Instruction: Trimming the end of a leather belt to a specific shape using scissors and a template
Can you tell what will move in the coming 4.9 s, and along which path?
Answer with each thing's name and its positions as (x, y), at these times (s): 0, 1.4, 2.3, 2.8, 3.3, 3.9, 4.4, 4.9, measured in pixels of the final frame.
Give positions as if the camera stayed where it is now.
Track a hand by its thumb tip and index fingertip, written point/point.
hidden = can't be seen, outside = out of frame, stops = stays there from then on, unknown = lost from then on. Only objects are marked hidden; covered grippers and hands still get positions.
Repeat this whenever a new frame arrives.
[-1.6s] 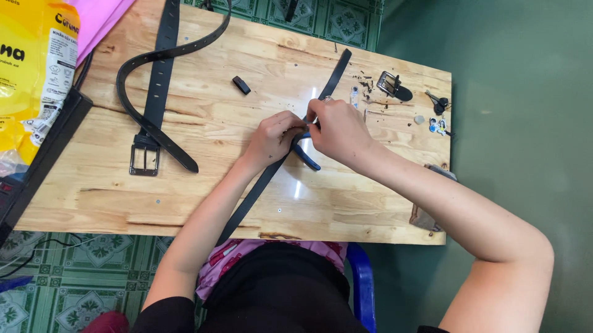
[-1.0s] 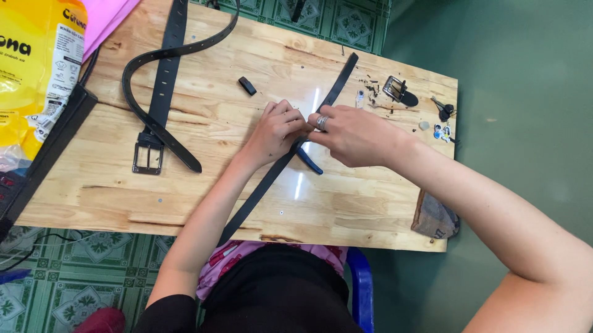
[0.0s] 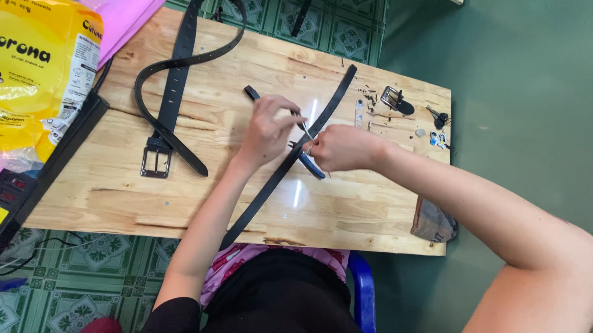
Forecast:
black leather strap without buckle: (296, 154) (296, 154) (316, 145) (314, 154) (291, 163) (286, 166) (282, 167) (280, 164)
black-handled scissors: (307, 132) (295, 137) (313, 145) (309, 166) hidden hidden hidden hidden
left hand: (296, 121)/(302, 124) (236, 94)/(249, 91) (318, 150)/(309, 146) (315, 149)/(308, 154) (297, 147)/(298, 142) (274, 137)/(274, 131) (253, 152)/(250, 146) (257, 151)/(253, 144)
right hand: (320, 145)/(321, 151) (311, 135)/(313, 131) (316, 128)/(326, 123) (303, 122)/(322, 100) (278, 145)/(284, 109) (275, 144)/(277, 103) (277, 142)/(279, 104) (275, 150)/(280, 107)

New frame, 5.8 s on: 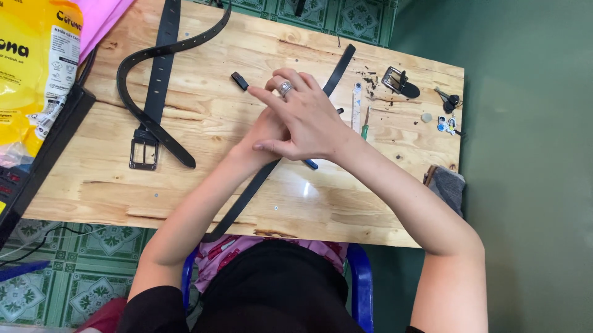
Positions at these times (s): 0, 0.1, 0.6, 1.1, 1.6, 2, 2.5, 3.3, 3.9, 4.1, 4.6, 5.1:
black leather strap without buckle: (276, 162) (276, 160) (259, 174) (327, 79) (264, 138) (279, 171) (307, 163) (342, 162) (346, 147) stops
black-handled scissors: hidden hidden hidden (309, 157) (297, 119) (286, 120) (274, 121) (356, 131) (369, 124) (369, 124) (366, 126) (362, 129)
left hand: (256, 146)/(249, 139) (254, 145)/(247, 138) (307, 126)/(296, 115) (313, 125)/(296, 114) (291, 137)/(290, 131) (279, 142)/(274, 149) (283, 125)/(271, 113) (298, 173)/(291, 161) (302, 128)/(307, 116) (310, 113)/(311, 90) (353, 110)/(360, 71) (354, 133)/(364, 93)
right hand: (252, 148)/(252, 93) (250, 152)/(248, 96) (251, 132)/(256, 103) (262, 123)/(273, 93) (275, 107)/(279, 83) (243, 134)/(242, 115) (328, 149)/(316, 142) (353, 134)/(356, 127) (368, 129)/(374, 118) (367, 129)/(374, 118) (364, 131)/(370, 122) (360, 135)/(366, 124)

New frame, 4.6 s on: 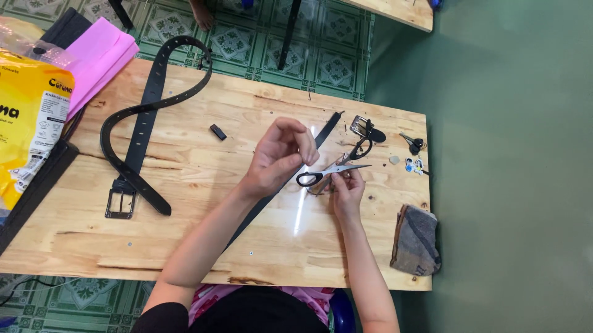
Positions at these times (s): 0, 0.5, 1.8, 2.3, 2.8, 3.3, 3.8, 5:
left hand: (302, 160)/(306, 128) (300, 181)/(304, 148) (295, 179)/(299, 146) (293, 169)/(296, 126) (296, 183)/(291, 131) (301, 199)/(292, 141) (304, 194)/(294, 138) (299, 193)/(295, 144)

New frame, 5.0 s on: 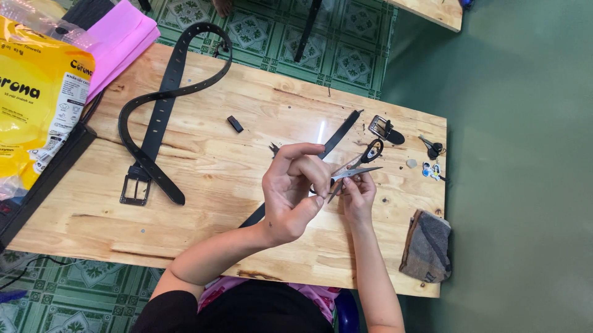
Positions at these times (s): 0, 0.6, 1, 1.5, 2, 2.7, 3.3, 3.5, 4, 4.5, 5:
black leather strap without buckle: (322, 154) (322, 154) (322, 154) (322, 154) (322, 154) (310, 172) (273, 172) (271, 170) (261, 164) (260, 161) (265, 174)
black-handled scissors: (344, 173) (345, 172) (344, 173) (343, 173) (354, 171) (372, 166) (349, 169) (343, 166) (319, 153) (319, 158) (311, 152)
left hand: (325, 195)/(324, 145) (322, 193)/(325, 145) (325, 199)/(326, 150) (324, 196)/(330, 155) (331, 158)/(340, 130) (297, 179)/(297, 170) (281, 147)/(286, 150) (275, 154)/(286, 149) (271, 146)/(263, 134) (274, 160)/(275, 146) (280, 155)/(279, 160)
right hand: (345, 179)/(349, 169) (345, 178)/(349, 167) (345, 179)/(349, 168) (345, 180)/(349, 168) (353, 176)/(358, 165) (371, 169)/(377, 167) (343, 172)/(352, 168) (336, 169)/(345, 168) (313, 153)/(315, 148) (314, 161)/(323, 157) (329, 160)/(331, 152)

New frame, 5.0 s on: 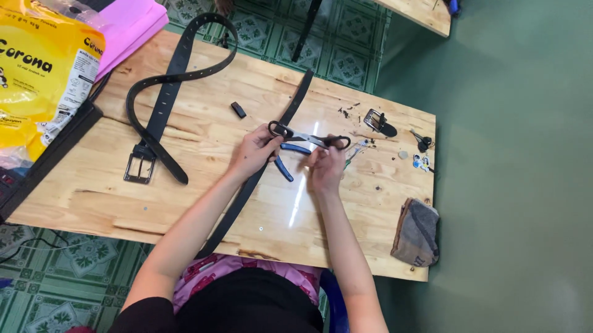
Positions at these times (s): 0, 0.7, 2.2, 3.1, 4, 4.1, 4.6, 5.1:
black leather strap without buckle: (270, 153) (269, 140) (261, 143) (260, 150) (246, 149) (241, 147) (246, 151) (251, 149)
black-handled scissors: (310, 139) (295, 157) (294, 153) (302, 151) (312, 146) (315, 146) (313, 146) (302, 152)
left hand: (283, 138)/(282, 143) (281, 133)/(281, 140) (272, 132)/(275, 137) (267, 146)/(275, 129) (258, 129)/(265, 124) (256, 122)/(264, 115) (257, 134)/(268, 124) (266, 132)/(270, 130)
right hand: (327, 146)/(329, 140) (293, 162)/(296, 151) (294, 155)/(293, 154) (308, 154)/(300, 145) (317, 149)/(311, 137) (320, 149)/(316, 135) (318, 149)/(313, 136) (306, 163)/(300, 157)

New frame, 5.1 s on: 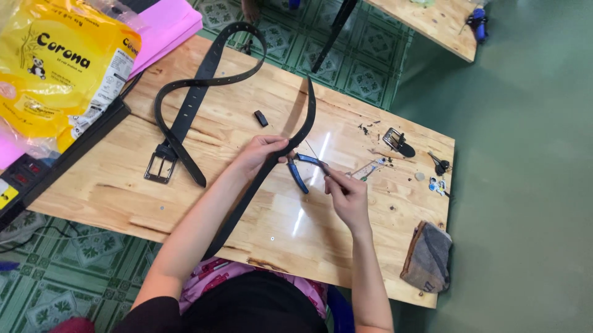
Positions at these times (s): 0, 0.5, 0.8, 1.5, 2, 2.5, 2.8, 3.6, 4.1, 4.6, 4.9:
black leather strap without buckle: (272, 159) (281, 165) (282, 167) (283, 168) (283, 168) (285, 162) (283, 164) (277, 161) (275, 161) (280, 158) (280, 158)
black-handled scissors: (323, 166) (315, 181) (318, 182) (316, 176) (310, 173) (313, 159) (315, 165) (321, 175) (313, 179) stops
left hand: (288, 143)/(292, 141) (295, 148)/(299, 150) (297, 153)/(302, 150) (298, 153)/(302, 147) (298, 154)/(300, 147) (295, 151)/(299, 146) (295, 153)/(299, 148) (292, 145)/(295, 141) (291, 140)/(293, 142) (294, 140)/(295, 145) (294, 143)/(294, 147)
right hand: (326, 178)/(321, 172) (324, 189)/(309, 180) (329, 189)/(314, 180) (329, 181)/(318, 173) (327, 180)/(313, 171) (317, 170)/(311, 161) (334, 173)/(316, 168) (331, 182)/(319, 175) (312, 182)/(308, 175) stops

